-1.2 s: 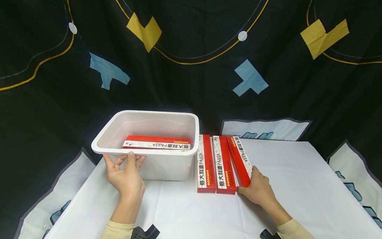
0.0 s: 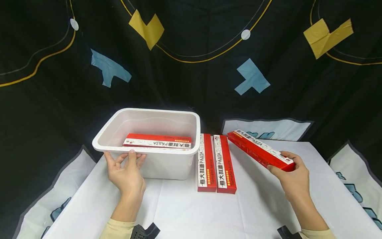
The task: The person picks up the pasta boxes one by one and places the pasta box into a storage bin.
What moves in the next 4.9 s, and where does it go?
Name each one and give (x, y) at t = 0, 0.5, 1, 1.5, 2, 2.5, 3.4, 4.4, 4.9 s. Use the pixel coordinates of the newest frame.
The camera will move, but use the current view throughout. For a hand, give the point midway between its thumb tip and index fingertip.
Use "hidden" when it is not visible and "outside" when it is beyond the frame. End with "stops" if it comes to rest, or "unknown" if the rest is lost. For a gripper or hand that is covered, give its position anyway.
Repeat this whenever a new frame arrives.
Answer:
red and white pasta box: (260, 150) (253, 131) (225, 113) (185, 121) (167, 130) (155, 129) (154, 137) stops
right hand: (271, 156) (268, 140) (246, 122) (205, 122) (182, 124) (171, 124) (183, 126) (220, 171) (222, 179)

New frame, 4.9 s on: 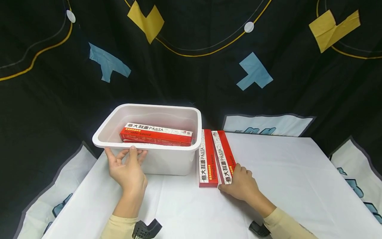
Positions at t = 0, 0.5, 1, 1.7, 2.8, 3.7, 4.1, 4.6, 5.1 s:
red and white pasta box: (224, 157) (234, 151) (249, 147) (242, 127) (162, 137) (151, 143) stops
right hand: (223, 175) (239, 161) (259, 152) (260, 136) (175, 133) (184, 134) (203, 152) (203, 179) (216, 174)

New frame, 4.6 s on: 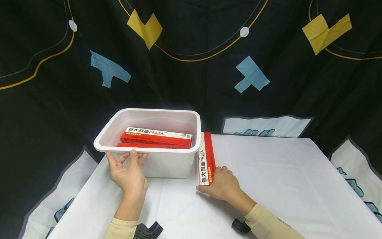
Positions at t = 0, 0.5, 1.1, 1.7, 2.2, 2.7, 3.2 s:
red and white pasta box: (207, 159) (212, 156) (234, 154) (250, 132) (207, 121) (162, 127) (154, 124)
right hand: (203, 181) (216, 176) (251, 157) (279, 136) (240, 118) (194, 116) (180, 115)

